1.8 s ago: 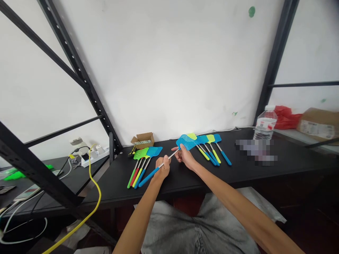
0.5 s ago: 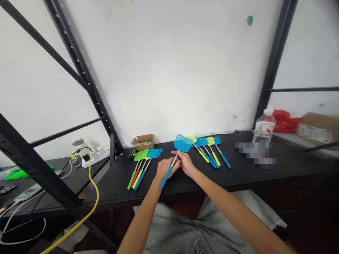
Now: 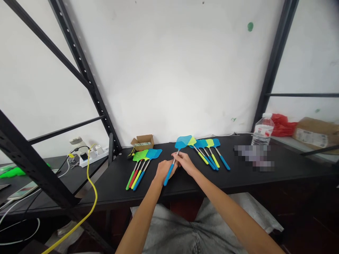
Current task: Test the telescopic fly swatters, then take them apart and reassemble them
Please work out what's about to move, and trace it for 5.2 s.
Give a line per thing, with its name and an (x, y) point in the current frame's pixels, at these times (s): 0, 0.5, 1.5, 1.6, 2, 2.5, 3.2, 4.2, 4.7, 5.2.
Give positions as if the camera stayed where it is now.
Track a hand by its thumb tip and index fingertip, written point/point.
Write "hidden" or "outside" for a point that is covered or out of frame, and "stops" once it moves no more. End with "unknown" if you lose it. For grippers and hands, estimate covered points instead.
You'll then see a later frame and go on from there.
blue telescopic fly swatter: (176, 156) (188, 147) (186, 152) (186, 152) (186, 153) (187, 154) stops
left hand: (177, 162)/(175, 166) (176, 163)/(174, 169) (176, 163)/(174, 169) (176, 163)/(174, 169) (176, 163)/(174, 169) (176, 164)/(173, 169) (176, 164)/(174, 169) (176, 163)/(174, 169) (176, 163)/(174, 169) (161, 161)/(158, 158)
right hand: (177, 152)/(175, 154) (184, 144)/(185, 149) (186, 155)/(189, 156) (185, 156)/(189, 155) (187, 156)/(186, 149) (189, 157)/(189, 153) (189, 158)/(193, 151) (191, 163)/(193, 156) (193, 165)/(191, 160) (188, 179)/(186, 169)

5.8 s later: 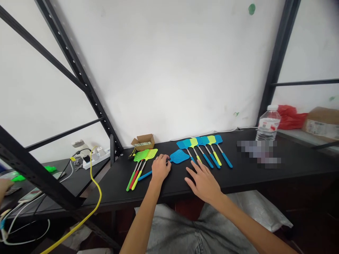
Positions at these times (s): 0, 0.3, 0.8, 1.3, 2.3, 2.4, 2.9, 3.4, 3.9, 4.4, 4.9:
blue telescopic fly swatter: (165, 163) (165, 164) (166, 166) (163, 159) (168, 155) (169, 155) (169, 160) (173, 157) (170, 157) (170, 158) (172, 155)
left hand: (168, 162)/(169, 160) (169, 161)/(167, 163) (171, 164)/(169, 163) (168, 157)/(167, 156) (169, 157)/(168, 157) (169, 157)/(168, 158) (170, 157)/(172, 164) (176, 152)/(177, 159) (172, 151)/(173, 158) (173, 151)/(174, 159) (174, 156)/(175, 163)
right hand: (188, 178)/(187, 168) (188, 178)/(187, 169) (188, 179)/(187, 170) (179, 182)/(175, 173) (170, 149)/(170, 149) (170, 149)/(170, 149) (170, 147)/(171, 148) (176, 142)/(173, 147) (171, 146)/(168, 151) (170, 147)/(172, 151) (175, 144)/(173, 148)

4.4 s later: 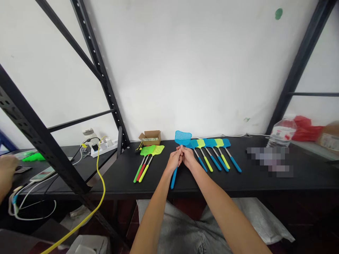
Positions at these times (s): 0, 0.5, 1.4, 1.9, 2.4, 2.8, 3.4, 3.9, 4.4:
left hand: (182, 148)/(182, 156) (182, 153)/(183, 161) (179, 151)/(180, 160) (185, 154)/(185, 162) (182, 151)/(181, 161) (182, 152)/(183, 161) (182, 155)/(182, 165) (179, 155)/(180, 166) (184, 161)/(186, 172)
right hand: (180, 145)/(181, 149) (185, 142)/(182, 146) (179, 146)/(176, 151) (186, 141)/(183, 146) (182, 144)/(179, 149) (183, 143)/(178, 149) (183, 142)/(179, 150) (178, 145)/(174, 153) (185, 135)/(182, 143)

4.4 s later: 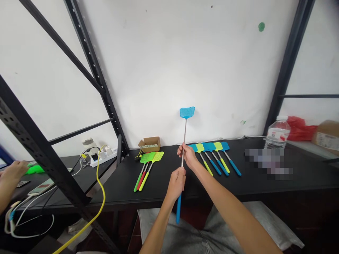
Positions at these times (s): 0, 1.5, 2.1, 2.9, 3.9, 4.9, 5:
blue telescopic fly swatter: (183, 157) (190, 167) (177, 161) (168, 168) (165, 169) (176, 173) (176, 172)
left hand: (184, 167)/(186, 178) (193, 176)/(198, 189) (164, 174)/(163, 176) (168, 169)/(168, 168) (157, 167)/(159, 170) (150, 171)/(157, 176) (153, 170)/(160, 176)
right hand: (183, 141)/(181, 149) (184, 143)/(183, 149) (194, 144)/(191, 146) (195, 152)/(194, 154) (198, 161)/(195, 160) (214, 161)/(204, 161) (208, 162)/(199, 162)

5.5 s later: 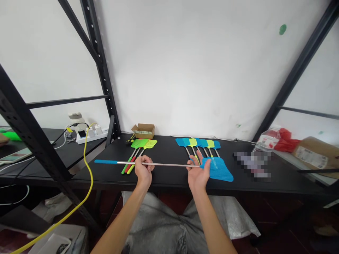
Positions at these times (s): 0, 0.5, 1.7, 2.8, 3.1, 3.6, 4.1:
blue telescopic fly swatter: (167, 164) (167, 163) (177, 164) (188, 163) (191, 163) (184, 152) hidden
left hand: (143, 156)/(148, 164) (151, 155)/(158, 165) (166, 158)/(166, 173) (166, 159)/(164, 173) (170, 161)/(168, 176) (179, 166)/(178, 170) (181, 172)/(177, 180)
right hand: (208, 160)/(197, 152) (201, 158)/(193, 150) (194, 156)/(183, 155) (196, 155)/(186, 155) (195, 155)/(183, 155) (180, 159)/(175, 161) unknown

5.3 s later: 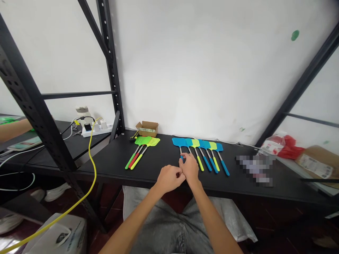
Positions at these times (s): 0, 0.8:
left hand: (181, 174)/(179, 181) (153, 159)/(152, 156)

